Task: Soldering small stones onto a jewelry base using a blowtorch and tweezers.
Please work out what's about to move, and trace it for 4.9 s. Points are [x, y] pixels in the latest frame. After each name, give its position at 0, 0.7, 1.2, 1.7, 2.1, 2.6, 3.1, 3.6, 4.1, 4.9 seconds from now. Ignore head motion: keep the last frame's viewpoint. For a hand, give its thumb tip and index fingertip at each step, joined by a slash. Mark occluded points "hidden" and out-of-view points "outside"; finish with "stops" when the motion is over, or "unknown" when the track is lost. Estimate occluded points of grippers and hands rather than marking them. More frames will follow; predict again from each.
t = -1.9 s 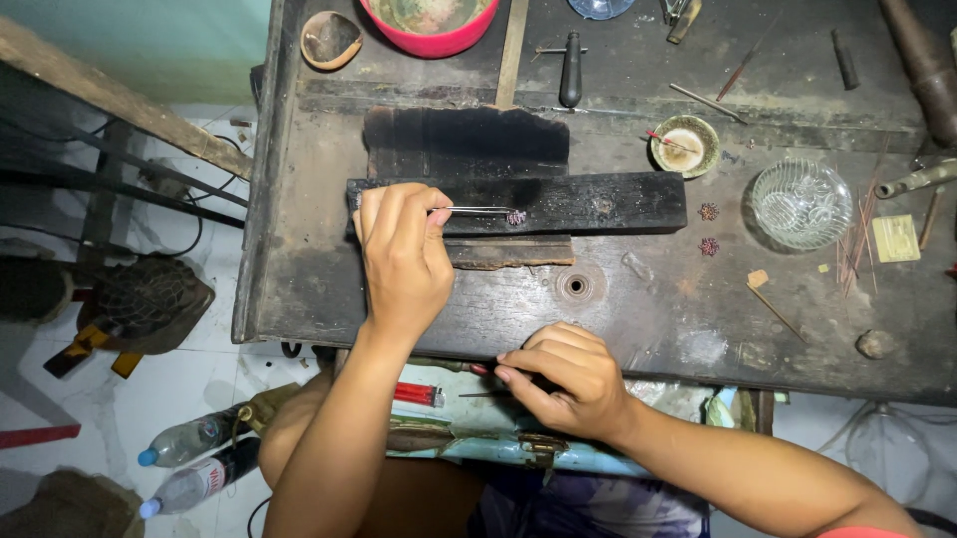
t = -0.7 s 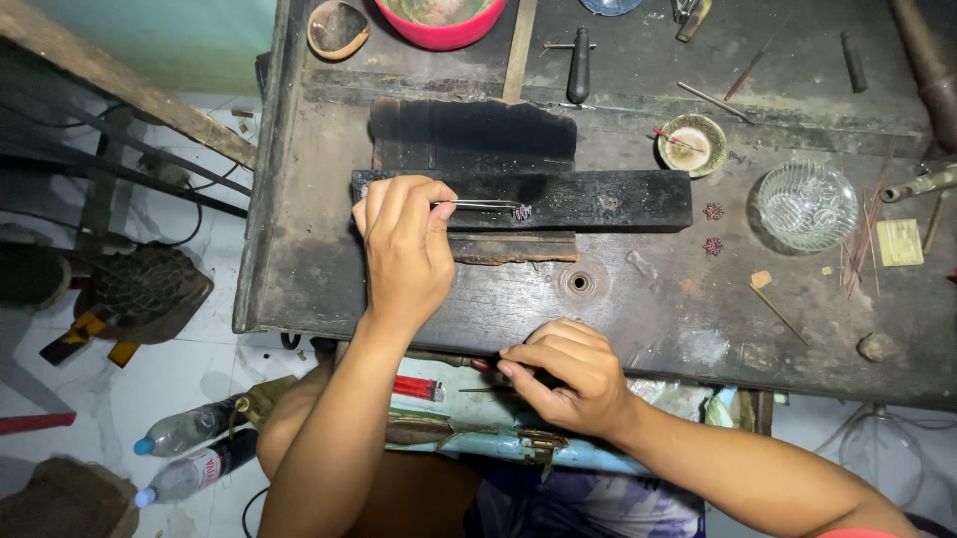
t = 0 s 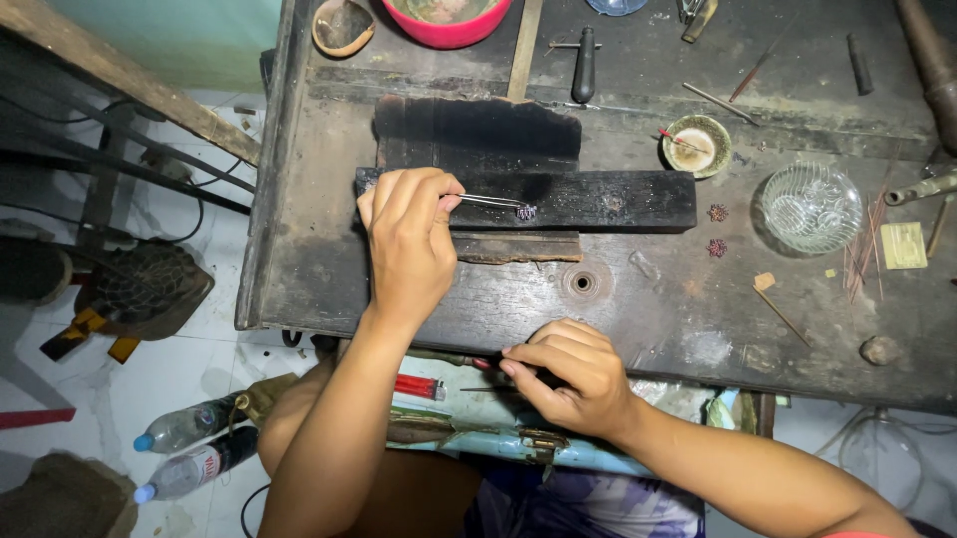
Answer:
metal tweezers: [477, 199] [477, 196] [457, 211] [440, 222] [445, 254] [478, 312] [535, 318] [534, 317] [534, 317] [465, 302]
ribbed clear glass bowl: [809, 211] [809, 211] [809, 211] [807, 215] [707, 252] [596, 296] [592, 298] [592, 297] [591, 299] [605, 299]
left hand: [454, 193]/[462, 200] [451, 191]/[457, 197] [428, 223]/[429, 217] [435, 231]/[428, 232] [447, 254]/[439, 256] [507, 307]/[500, 306] [539, 321]/[535, 318] [540, 321]/[535, 318] [538, 320]/[534, 317] [493, 294]/[486, 296]
right hand: [505, 357]/[505, 356] [505, 355]/[503, 354] [625, 303]/[631, 304] [752, 231]/[869, 173] [654, 290]/[780, 199] [565, 340]/[620, 247] [564, 337]/[614, 250] [563, 337]/[612, 251] [562, 336]/[611, 252] [574, 339]/[629, 245]

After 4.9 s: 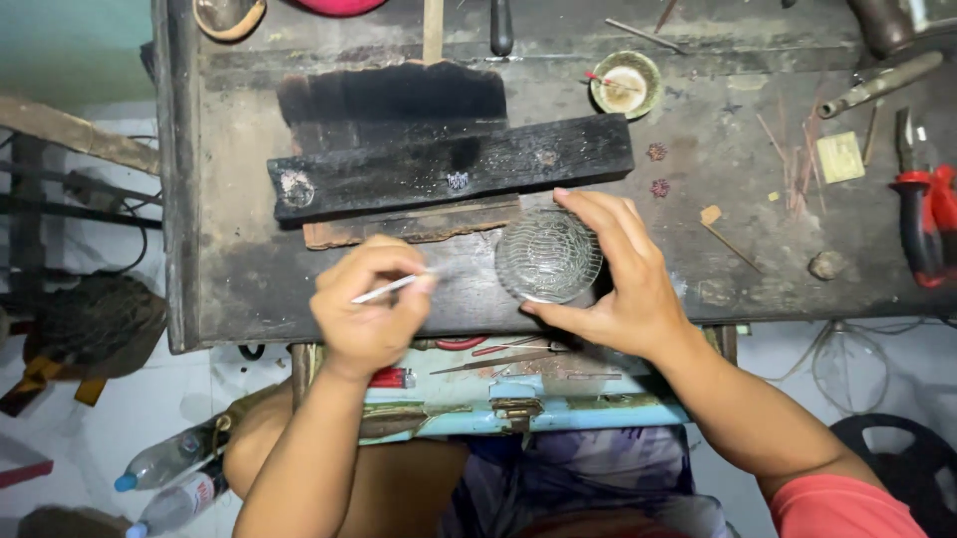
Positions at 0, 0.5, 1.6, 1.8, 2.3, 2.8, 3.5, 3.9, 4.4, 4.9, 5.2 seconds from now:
metal tweezers: [401, 284] [366, 244] [392, 215] [398, 216] [400, 219] [404, 218] [405, 217] [405, 218] [406, 218] [402, 243] [446, 271]
ribbed clear glass bowl: [547, 257] [734, 145] [741, 140] stops
left hand: [428, 271]/[423, 274] [363, 243]/[357, 248] [390, 203]/[382, 206] [394, 204]/[390, 205] [397, 204]/[390, 205] [400, 204]/[396, 205] [401, 203]/[397, 204] [402, 203]/[398, 205] [401, 203]/[397, 204] [407, 229]/[401, 229] [423, 277]/[422, 281]
right hand: [524, 304]/[562, 197] [679, 162]/[797, 96] [432, 352]/[431, 242] [406, 329]/[420, 223] [405, 336]/[411, 228] [407, 332]/[414, 227] [408, 329]/[417, 225] [406, 329]/[417, 225] [407, 329]/[418, 226] [414, 339]/[420, 281] [411, 397]/[428, 381]

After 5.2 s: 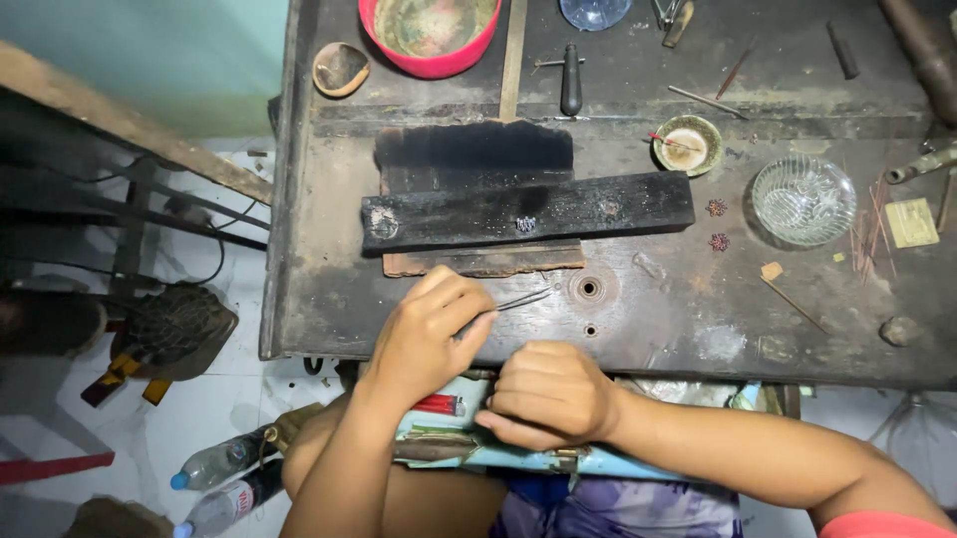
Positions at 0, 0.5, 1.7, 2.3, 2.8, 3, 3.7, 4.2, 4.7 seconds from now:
red lighter: [438, 403] [438, 403] [438, 403] [441, 400] [502, 356] [547, 310] [478, 362] [438, 392] [438, 392]
bent-neck metal blowtorch: hidden hidden [405, 466] [587, 396] [593, 390] [583, 403] [556, 387] [458, 380] [478, 368]
left hand: [491, 309]/[490, 312] [212, 256]/[197, 239] [444, 521]/[463, 494] [454, 418]/[446, 415] [506, 353]/[521, 417] [540, 313]/[562, 367] [511, 424]/[497, 412] [452, 455]/[430, 416] [473, 442]/[461, 417]
right hand: [478, 418]/[492, 405] [468, 479]/[487, 462] outside [585, 489]/[559, 456] [577, 506]/[609, 432] [568, 512]/[601, 438] [536, 495]/[568, 416] [494, 431]/[488, 356] [489, 399]/[488, 334]

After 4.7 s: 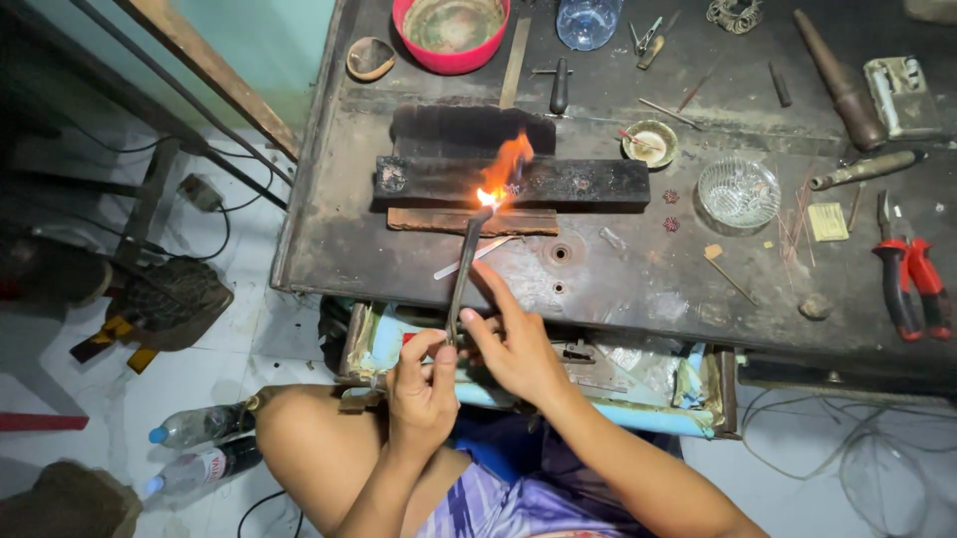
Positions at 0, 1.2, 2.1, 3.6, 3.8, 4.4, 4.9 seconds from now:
metal tweezers: [476, 257] [608, 178] [560, 224] stops
bent-neck metal blowtorch: [459, 291] [468, 273] stops
right hand: [465, 317]/[470, 266] [604, 208]/[624, 213] [566, 230]/[572, 243] [560, 228]/[564, 235] stops

